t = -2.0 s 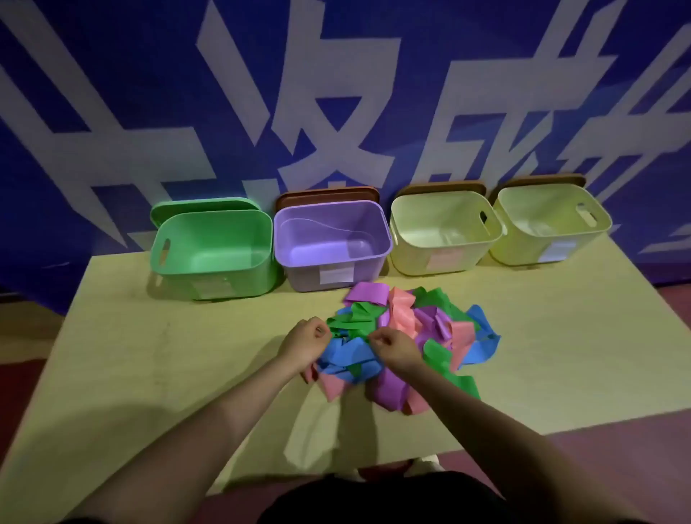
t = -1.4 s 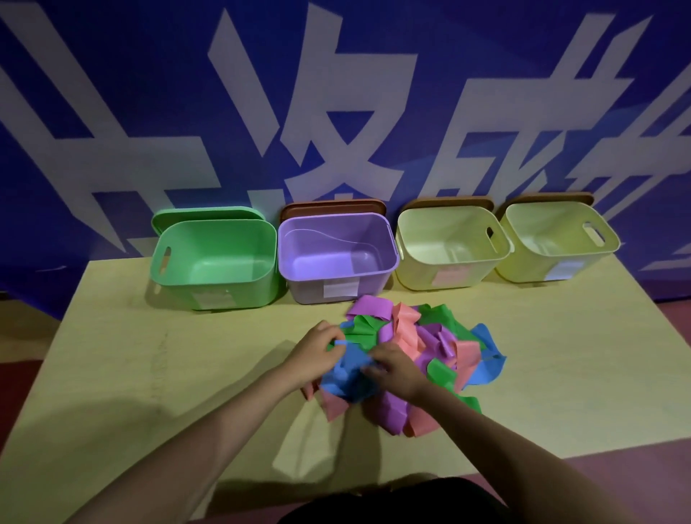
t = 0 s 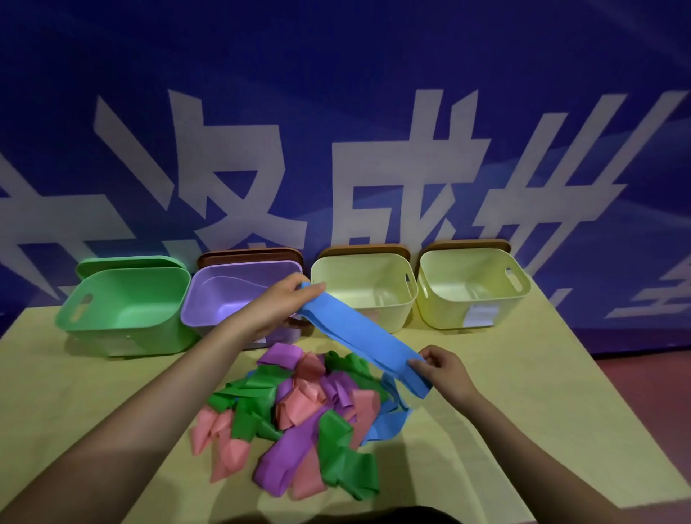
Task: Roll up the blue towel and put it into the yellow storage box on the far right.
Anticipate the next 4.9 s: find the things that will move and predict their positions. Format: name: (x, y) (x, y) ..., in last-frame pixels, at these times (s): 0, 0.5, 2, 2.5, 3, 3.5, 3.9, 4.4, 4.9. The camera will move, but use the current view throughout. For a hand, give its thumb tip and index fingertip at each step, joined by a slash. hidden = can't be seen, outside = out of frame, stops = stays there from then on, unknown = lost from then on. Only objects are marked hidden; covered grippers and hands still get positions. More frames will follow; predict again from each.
blue towel strip: (363, 336) (389, 328) (402, 347) (384, 301) (377, 305) (382, 302) (367, 305) (330, 304) (320, 321)
left hand: (322, 285)/(312, 293) (332, 291)/(330, 286) (376, 291)/(376, 258) (362, 253)/(377, 256) (374, 252)/(385, 235) (369, 249)/(370, 232) (352, 233)/(358, 242) (272, 240)/(282, 237) (244, 258)/(260, 251)
right hand: (409, 362)/(420, 370) (443, 355)/(450, 355) (401, 301)/(393, 308) (400, 274)/(400, 286) (415, 258)/(405, 270) (394, 250)/(400, 273) (364, 292)/(359, 295) (356, 338)/(368, 355) (380, 368)/(398, 386)

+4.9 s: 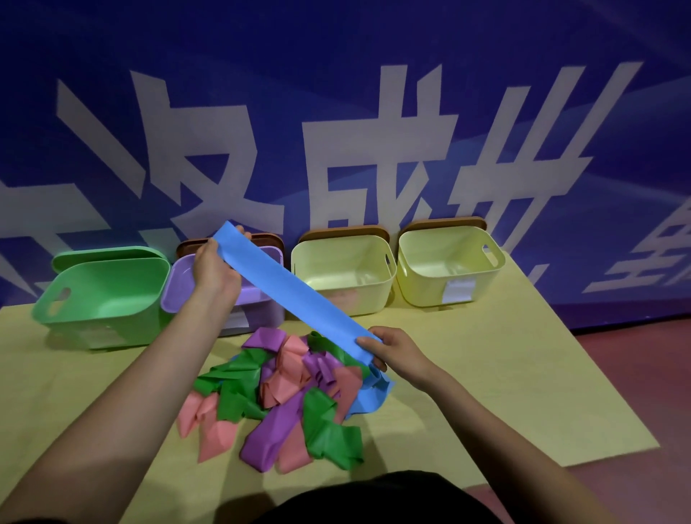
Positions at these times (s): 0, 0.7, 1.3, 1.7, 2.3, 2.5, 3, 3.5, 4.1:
blue towel strip: (296, 296) (329, 326) (360, 316) (358, 318) (341, 327) (345, 328) (344, 327) (346, 320) (347, 318)
left hand: (218, 239)/(233, 231) (262, 266)/(282, 255) (350, 278)/(358, 287) (345, 273)/(355, 278) (335, 274)/(352, 276) (336, 269)/(357, 278) (347, 269)/(348, 288) (351, 274)/(342, 295) (340, 283)/(354, 289)
right hand: (357, 339)/(374, 355) (393, 385)/(404, 401) (394, 322)/(383, 313) (368, 278)/(373, 282) (365, 272)/(352, 262) (370, 277)/(354, 270) (361, 277)/(351, 274) (361, 280)/(359, 284) (361, 281)/(360, 280)

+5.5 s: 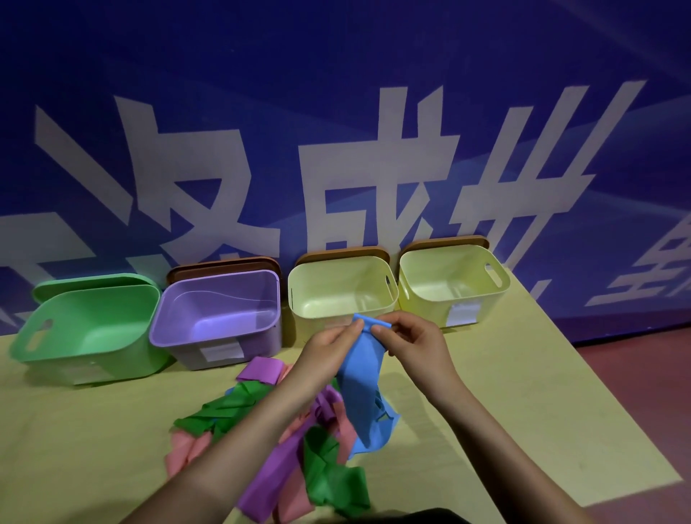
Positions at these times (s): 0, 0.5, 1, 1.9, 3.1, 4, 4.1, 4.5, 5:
blue towel strip: (362, 373) (358, 389) (389, 382) (360, 368) (375, 344) (367, 401) (369, 392) (306, 408) (226, 396)
left hand: (362, 320)/(373, 328) (362, 329)/(367, 331) (387, 340)/(390, 356) (355, 316)/(365, 318) (369, 316)/(379, 325) (364, 358)/(367, 368) (359, 361)/(355, 376) (313, 350)/(325, 366) (243, 339)/(256, 351)
right hand: (372, 327)/(370, 329) (371, 345)/(364, 336) (399, 349)/(396, 357) (372, 329)/(362, 314) (384, 315)/(380, 317) (382, 363)/(374, 348) (376, 364)/(370, 361) (333, 354)/(331, 356) (254, 361)/(249, 344)

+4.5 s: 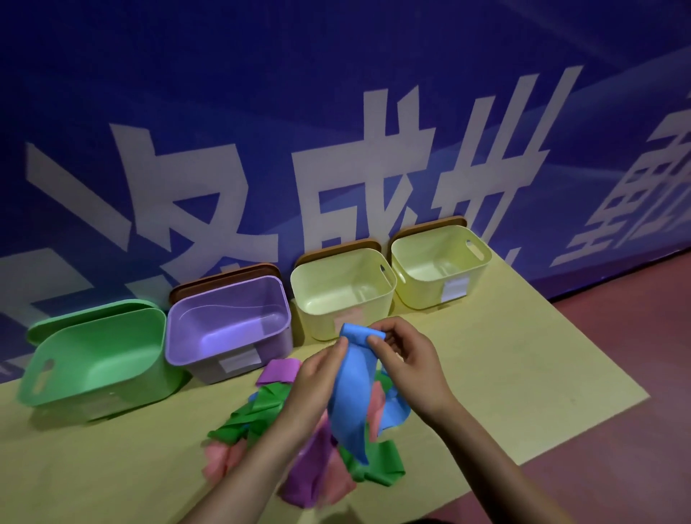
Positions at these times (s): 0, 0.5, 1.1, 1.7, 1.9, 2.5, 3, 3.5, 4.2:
blue towel strip: (353, 389) (281, 391) (286, 370) (299, 364) (280, 365) (242, 354) (308, 336) (395, 314) (424, 302)
left hand: (348, 338)/(361, 350) (284, 339)/(298, 347) (288, 334)/(283, 361) (291, 320)/(307, 328) (272, 330)/(284, 332) (243, 325)/(251, 340) (303, 308)/(314, 312) (387, 297)/(392, 296) (412, 296)/(421, 299)
right hand: (367, 338)/(367, 340) (303, 355)/(293, 342) (295, 341)/(295, 344) (305, 328)/(300, 320) (292, 331)/(281, 319) (250, 326)/(251, 322) (322, 318)/(307, 305) (401, 297)/(392, 290) (436, 289)/(417, 279)

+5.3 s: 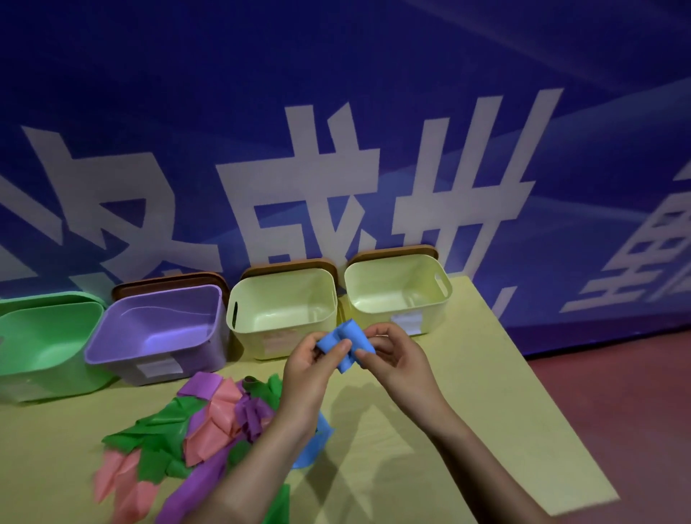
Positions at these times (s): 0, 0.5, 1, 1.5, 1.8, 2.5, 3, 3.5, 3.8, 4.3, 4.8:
blue towel strip: (348, 341) (337, 333) (345, 327) (354, 334) (359, 342) (359, 341) (376, 329) (386, 325) (389, 324) (390, 309) (383, 287)
left hand: (347, 342)/(343, 345) (336, 334)/(333, 334) (338, 330)/(345, 324) (354, 338)/(356, 320) (352, 344)/(364, 326) (352, 332)/(361, 321) (373, 332)/(371, 307) (380, 331)/(390, 312) (383, 328)/(384, 316) (379, 313)/(383, 307) (376, 293)/(376, 292)
right hand: (358, 352)/(360, 338) (349, 338)/(343, 331) (352, 331)/(355, 328) (360, 330)/(360, 324) (362, 341)/(367, 336) (367, 338)/(366, 333) (378, 332)/(372, 324) (390, 328)/(388, 310) (396, 318)/(387, 316) (404, 299)/(398, 287) (385, 286)/(386, 285)

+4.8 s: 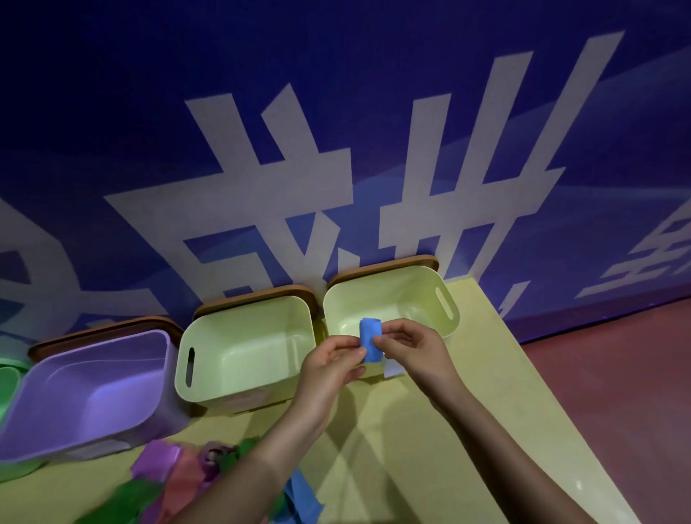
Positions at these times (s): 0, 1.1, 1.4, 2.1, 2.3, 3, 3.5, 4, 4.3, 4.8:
blue towel strip: (371, 339) (346, 324) (342, 329) (342, 331) (344, 333) (345, 331) (349, 329) (349, 329) (344, 332) (340, 335)
left hand: (362, 349)/(362, 345) (325, 302)/(323, 291) (324, 303)/(323, 300) stops
right hand: (373, 339)/(374, 335) (346, 321)/(351, 318) (342, 330)/(347, 331) (343, 329)/(351, 334) (347, 331)/(353, 336) (346, 324)/(357, 328) (350, 320)/(360, 327) (353, 323)/(359, 329) (342, 328)/(348, 331) (335, 329)/(350, 329)

